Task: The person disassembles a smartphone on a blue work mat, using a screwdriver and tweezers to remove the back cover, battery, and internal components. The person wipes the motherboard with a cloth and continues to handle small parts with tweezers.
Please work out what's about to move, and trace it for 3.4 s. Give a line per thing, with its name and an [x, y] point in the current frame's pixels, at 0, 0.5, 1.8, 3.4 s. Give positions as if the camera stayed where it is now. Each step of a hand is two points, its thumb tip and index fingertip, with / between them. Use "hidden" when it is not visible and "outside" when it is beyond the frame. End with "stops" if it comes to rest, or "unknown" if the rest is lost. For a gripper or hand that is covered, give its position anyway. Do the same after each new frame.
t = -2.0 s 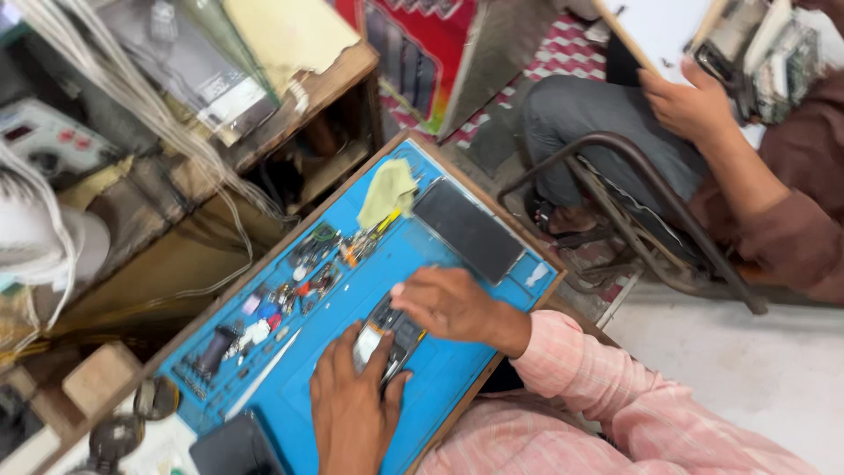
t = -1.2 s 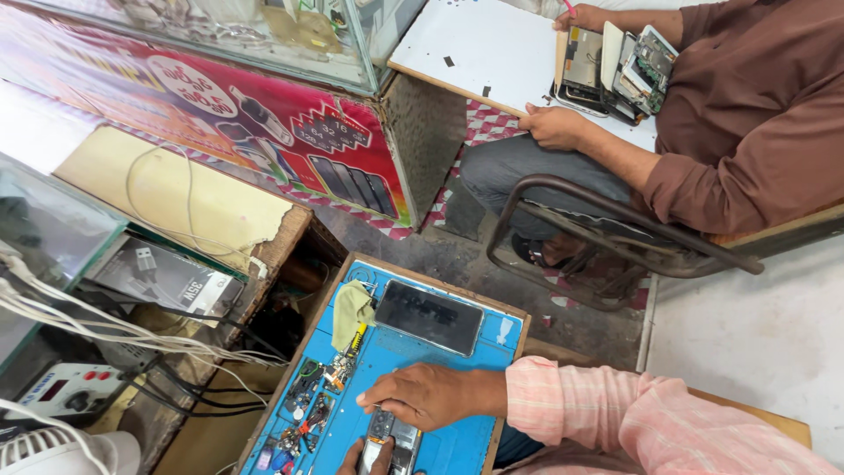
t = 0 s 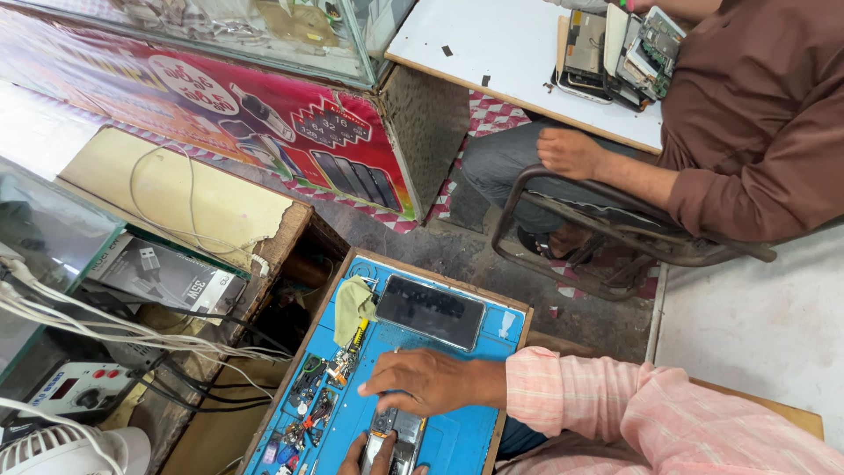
smartphone with back cover removed: [394, 439] [398, 439] [410, 424] [372, 428]
slim copper metal screwdriver: [396, 369] hidden hidden [409, 348]
left hand: [422, 461]/[389, 423] [424, 460]/[395, 423] [445, 457]/[407, 416] unknown
right hand: [383, 412]/[367, 389] [381, 411]/[360, 397] [407, 370]/[391, 345] outside

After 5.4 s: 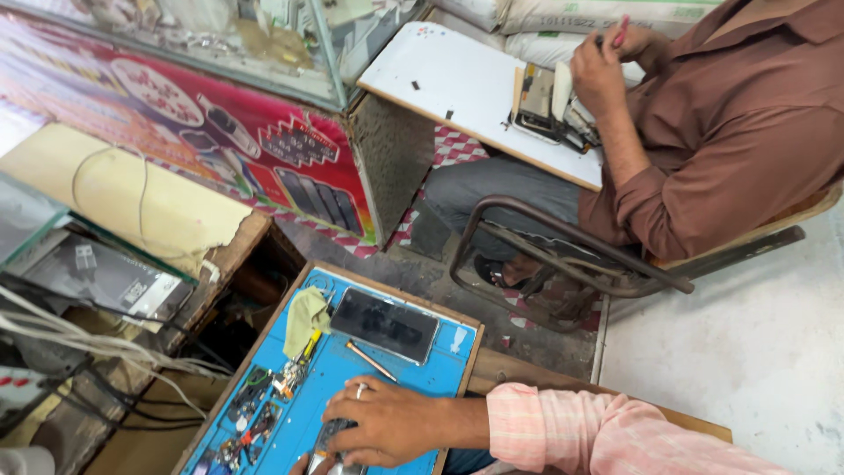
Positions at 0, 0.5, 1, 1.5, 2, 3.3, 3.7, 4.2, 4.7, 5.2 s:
smartphone with back cover removed: [339, 449] outside [354, 470] outside outside [355, 470] stops
yellow and black screwdriver: [310, 346] [310, 346] [310, 346] [310, 346] [310, 346] [310, 346] [319, 327] [330, 304] [379, 362] [392, 362]
light green cloth: [306, 318] [306, 318] [306, 318] [306, 318] [306, 318] [306, 318] [320, 322] [313, 342] stops
left hand: [353, 474]/[318, 441] outside/[340, 455] outside/[326, 454] outside/[328, 456] outside/[311, 470] outside/[314, 452] outside/[344, 438] outside/[346, 448] outside/[343, 447] outside/[340, 445]
right hand: [356, 465]/[339, 449] [358, 461]/[343, 444] [394, 460]/[338, 427] [402, 474]/[345, 440] [384, 470]/[330, 395] [388, 382]/[371, 367] [345, 333]/[333, 331] [339, 282]/[332, 284] [388, 348]/[368, 322] [383, 375]/[386, 357]

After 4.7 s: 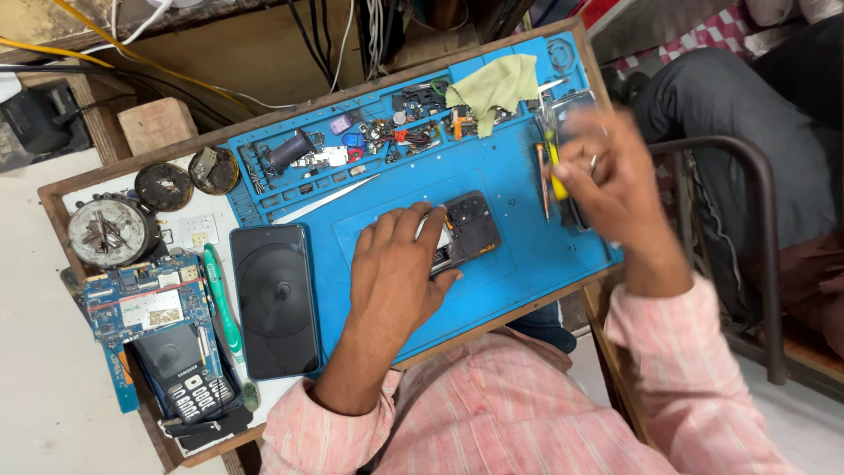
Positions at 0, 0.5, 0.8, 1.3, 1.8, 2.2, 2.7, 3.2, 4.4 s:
yellow and black screwdriver: [557, 172] [593, 187] [557, 166] [541, 176] [524, 186] [543, 200] [524, 219] [522, 221] [517, 207]
left hand: [455, 277]/[441, 206] [465, 273]/[447, 202] [464, 275]/[447, 205] [478, 249]/[464, 223] [467, 233]/[458, 223] [461, 238]/[448, 208] [462, 261]/[445, 199] [462, 268]/[441, 194] [464, 276]/[447, 203]
right hand: [561, 167]/[573, 125] [551, 187]/[562, 174] [528, 185]/[614, 136] [518, 188]/[585, 148] [499, 202]/[566, 158] [515, 214]/[579, 184] [504, 231]/[547, 213] [511, 237]/[540, 208] [508, 233]/[539, 200]

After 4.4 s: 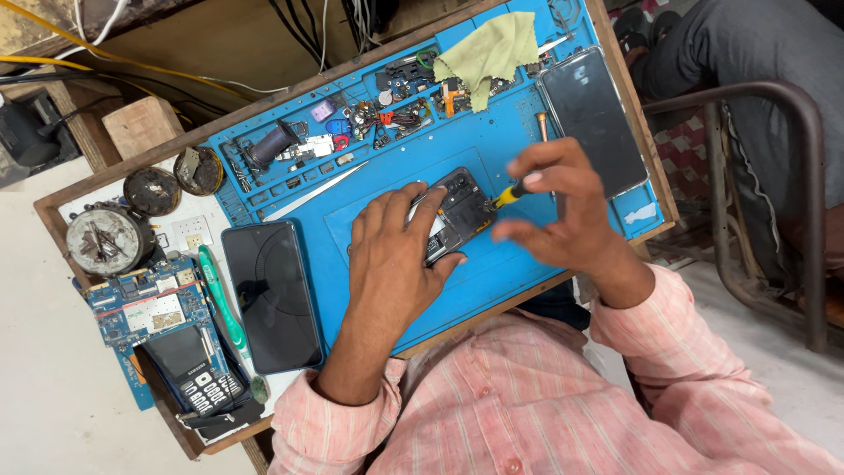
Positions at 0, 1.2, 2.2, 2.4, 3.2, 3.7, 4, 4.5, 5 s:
smartphone with back cover removed: [430, 222] [431, 222] [429, 222] [429, 223] [437, 224] [415, 242] [418, 246] [435, 234] [453, 217]
yellow and black screwdriver: [512, 194] [523, 166] [519, 162] [519, 162] [509, 175] [498, 159] [507, 166] [516, 166] [469, 223]
left hand: [462, 264]/[441, 188] [458, 265]/[443, 191] [458, 266]/[442, 190] [459, 265]/[443, 189] [458, 270]/[435, 185] [413, 297]/[374, 216] [403, 306]/[371, 240] [419, 296]/[385, 228] [423, 292]/[386, 218]
right hand: [506, 221]/[537, 185] [515, 177]/[561, 147] [517, 175]/[560, 147] [515, 173]/[559, 145] [502, 187]/[534, 159] [492, 172]/[527, 134] [500, 173]/[541, 138] [505, 176]/[557, 146] [459, 238]/[514, 207]

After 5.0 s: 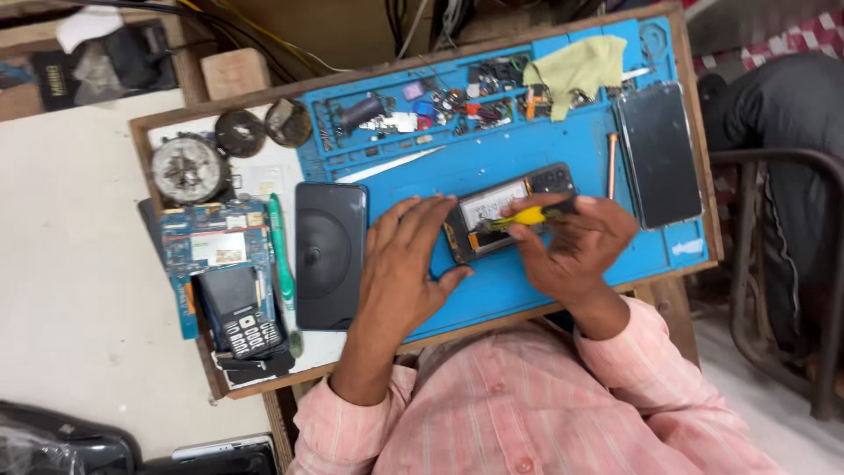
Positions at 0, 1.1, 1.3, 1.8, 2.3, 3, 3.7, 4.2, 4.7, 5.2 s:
smartphone with back cover removed: [509, 211] [503, 212] [503, 213] [505, 212] [510, 207] [509, 232] [507, 229] [485, 212] [457, 205] [456, 212]
yellow and black screwdriver: [530, 215] [505, 210] [522, 208] [616, 181] [590, 179] hidden hidden [589, 180] stops
left hand: [466, 277]/[449, 201] [468, 274]/[445, 195] [467, 274]/[447, 202] [465, 271]/[437, 194] [464, 261]/[459, 218] [453, 238]/[448, 205] [441, 234]/[472, 222] [486, 245]/[436, 181] [491, 220]/[442, 178] [509, 228]/[436, 163]
right hand: [515, 229]/[578, 205] [486, 219]/[532, 196] [501, 218]/[557, 194] [602, 186]/[629, 143] [589, 183]/[610, 135] [568, 217]/[580, 168] [600, 195]/[570, 175] [528, 245]/[537, 232] [520, 261]/[507, 237] [515, 258]/[503, 239]

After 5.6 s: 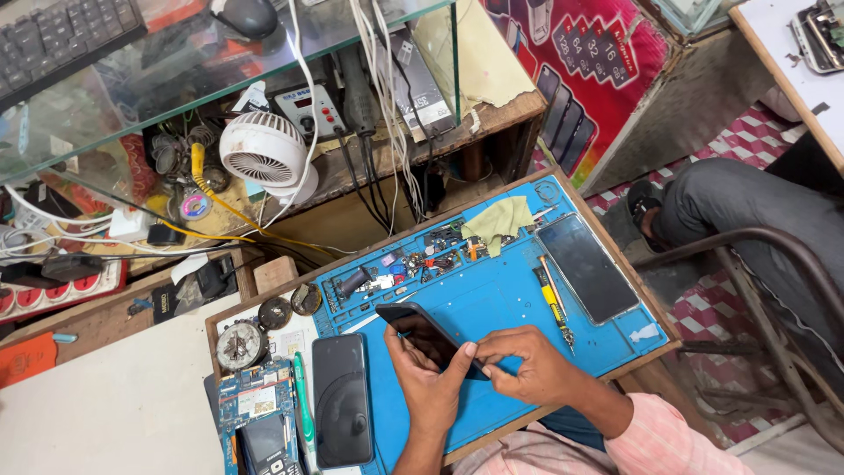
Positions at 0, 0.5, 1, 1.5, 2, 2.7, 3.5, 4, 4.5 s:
smartphone with back cover removed: [431, 340] [430, 337] [426, 335] [416, 335] [417, 334] [413, 334] [417, 340] [442, 352] [467, 336]
left hand: [471, 345]/[412, 309] [466, 345]/[404, 308] [457, 339]/[407, 307] [449, 338]/[398, 314] [451, 333]/[399, 307] [451, 335]/[400, 311] [447, 338]/[402, 315] [486, 366]/[425, 313] [494, 374]/[437, 310]
right hand: [488, 371]/[476, 359] [486, 368]/[471, 354] [482, 357]/[471, 344] [488, 364]/[467, 344] [483, 361]/[460, 345] [484, 362]/[460, 342] [466, 351]/[448, 325] [466, 330]/[440, 290] [509, 307]/[493, 294]

